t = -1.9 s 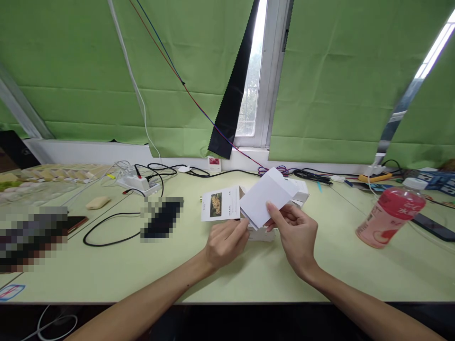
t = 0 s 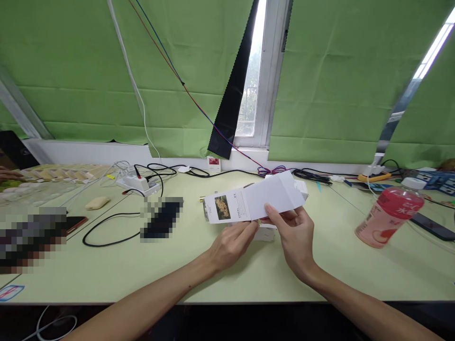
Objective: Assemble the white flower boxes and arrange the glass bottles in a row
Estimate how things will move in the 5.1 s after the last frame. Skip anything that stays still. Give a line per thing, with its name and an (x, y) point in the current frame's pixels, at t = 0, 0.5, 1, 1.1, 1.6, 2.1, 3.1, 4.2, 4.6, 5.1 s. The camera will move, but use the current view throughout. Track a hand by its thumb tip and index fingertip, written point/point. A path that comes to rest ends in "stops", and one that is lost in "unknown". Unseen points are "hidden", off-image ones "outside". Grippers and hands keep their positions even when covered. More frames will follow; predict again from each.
white box with yellow flower picture: (228, 207) (228, 206) (228, 206) (229, 206) (239, 191) (240, 198) (241, 199) (232, 194) (228, 193) (224, 192)
plain white cardboard insert: (271, 196) (269, 198) (269, 199) (270, 199) (277, 205) (252, 225) (245, 235) (246, 228) (246, 223) (248, 221)
left hand: (252, 231)/(260, 226) (252, 231)/(261, 224) (256, 233)/(263, 228) (257, 234)/(264, 227) (249, 227)/(252, 220) (230, 197)/(251, 198) (230, 207)/(248, 201) (229, 202)/(241, 198) (228, 200)/(237, 194) (230, 199)/(233, 194)
right hand: (269, 206)/(275, 195) (266, 209)/(272, 197) (265, 211)/(272, 195) (265, 211)/(274, 195) (268, 217)/(282, 206) (266, 231)/(263, 221) (263, 231)/(254, 233) (254, 239)/(253, 221) (256, 240)/(256, 230) (261, 231)/(258, 240)

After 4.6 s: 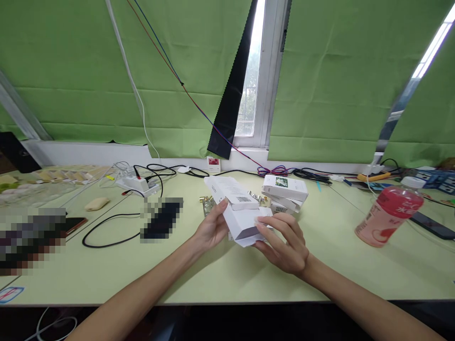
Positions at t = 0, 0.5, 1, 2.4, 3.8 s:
plain white cardboard insert: (246, 223) (248, 221) (251, 222) (256, 223) (261, 210)
left hand: (228, 200)/(237, 194) (230, 199)/(232, 194) (236, 203)/(237, 198) (236, 206)/(244, 201) (238, 202)/(236, 204)
right hand: (256, 240)/(256, 230) (260, 231)/(257, 240) (258, 235)/(262, 249) (257, 235)/(262, 249) (258, 208)/(257, 212)

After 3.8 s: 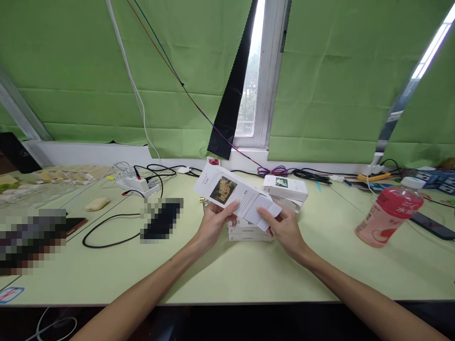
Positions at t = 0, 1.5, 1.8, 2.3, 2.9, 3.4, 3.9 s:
white box with yellow flower picture: (224, 190) (212, 183) (223, 186) (236, 192) (248, 188) stops
plain white cardboard insert: (262, 210) (251, 212) (254, 222) stops
left hand: (238, 202)/(237, 204) (220, 189)/(225, 201) (227, 192)/(226, 212) (236, 200)/(235, 212) (240, 207)/(228, 185) (246, 220)/(242, 190) (245, 216)/(243, 191)
right hand: (258, 208)/(257, 213) (247, 231)/(254, 223) (264, 219)/(260, 209) (261, 217)/(255, 197) (265, 210)/(260, 193) (266, 209)/(262, 191) (263, 212)/(261, 194)

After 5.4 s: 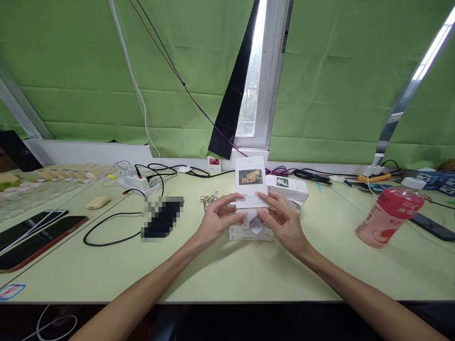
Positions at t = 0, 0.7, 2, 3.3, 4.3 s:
white box with yellow flower picture: (251, 184) (250, 184) (251, 185) (250, 185) (231, 188)
plain white cardboard insert: (254, 221) (254, 221) (254, 221) (254, 221) (249, 212)
left hand: (246, 215)/(245, 199) (246, 215)/(245, 196) (246, 215)/(245, 196) (241, 208)/(242, 197) (210, 184)/(215, 186)
right hand: (261, 212)/(258, 194) (261, 212)/(258, 194) (263, 213)/(257, 196) (265, 213)/(259, 195) (249, 223)/(253, 206)

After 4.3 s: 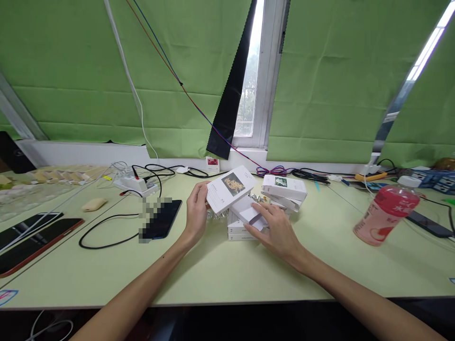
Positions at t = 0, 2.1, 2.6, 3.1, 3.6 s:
white box with yellow flower picture: (230, 189) (215, 189) stops
right hand: (248, 224)/(251, 206) (251, 226)/(254, 210) (253, 222)/(257, 202) stops

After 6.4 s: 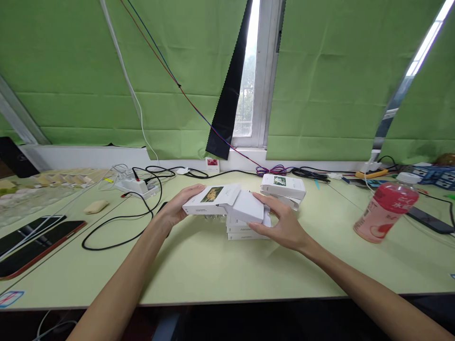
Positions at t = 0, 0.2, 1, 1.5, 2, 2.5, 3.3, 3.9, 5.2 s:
white box with yellow flower picture: (211, 199) (211, 199) (215, 205) (217, 205) (217, 205) (220, 206) (232, 198) (232, 199) (235, 202)
plain white cardboard insert: (248, 207) (247, 207) (249, 212) (250, 211) (250, 211) (252, 211) (260, 206) stops
left hand: (208, 188)/(205, 194) (208, 188)/(205, 193) (212, 190)/(209, 195) (213, 190)/(210, 195) (212, 191)/(211, 195) (215, 191)/(213, 195) (215, 192)/(216, 178) (223, 204)/(224, 187) (225, 207)/(228, 189)
right hand: (251, 224)/(252, 193) (251, 224)/(251, 193) (250, 229)/(251, 196) (250, 229)/(255, 193) (250, 229)/(256, 196) (250, 228)/(254, 198) (251, 220)/(261, 193) (250, 220)/(259, 191) (248, 224)/(256, 194)

